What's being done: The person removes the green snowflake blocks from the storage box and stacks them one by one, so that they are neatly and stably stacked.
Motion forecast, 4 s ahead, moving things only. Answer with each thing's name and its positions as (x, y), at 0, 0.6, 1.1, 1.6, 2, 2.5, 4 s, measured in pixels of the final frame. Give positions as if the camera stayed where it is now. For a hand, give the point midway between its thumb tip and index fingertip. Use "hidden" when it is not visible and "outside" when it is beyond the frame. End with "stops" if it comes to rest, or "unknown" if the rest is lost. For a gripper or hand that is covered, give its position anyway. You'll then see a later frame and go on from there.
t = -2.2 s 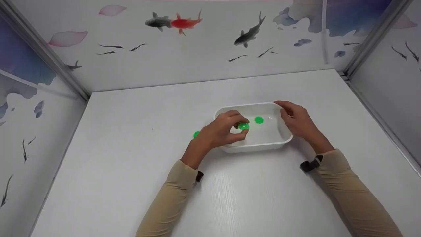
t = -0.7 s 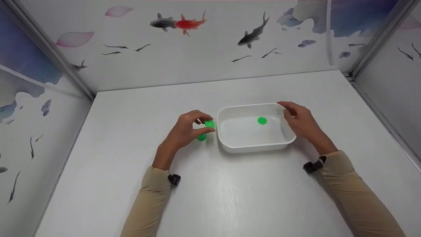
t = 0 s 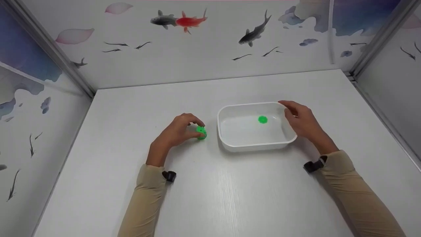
left hand: (207, 133) (207, 134) (208, 134) (208, 135) (208, 135) (210, 125) (253, 117)

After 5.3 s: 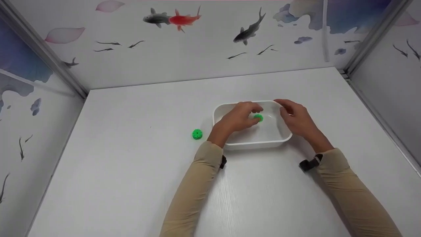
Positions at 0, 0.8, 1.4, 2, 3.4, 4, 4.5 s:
green snowflake block: (259, 118) (255, 123) stops
left hand: (264, 116) (261, 125) (259, 124) (255, 126) stops

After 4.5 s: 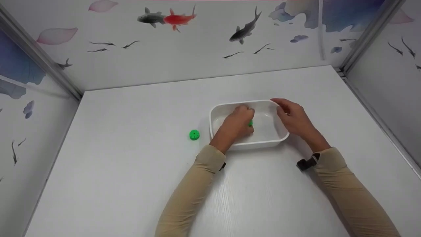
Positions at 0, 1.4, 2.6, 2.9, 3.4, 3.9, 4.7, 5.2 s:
green snowflake block: (250, 122) (238, 119) (201, 124) (196, 127) (194, 133) stops
left hand: (252, 125) (243, 119) (208, 125) (203, 128) (200, 136) stops

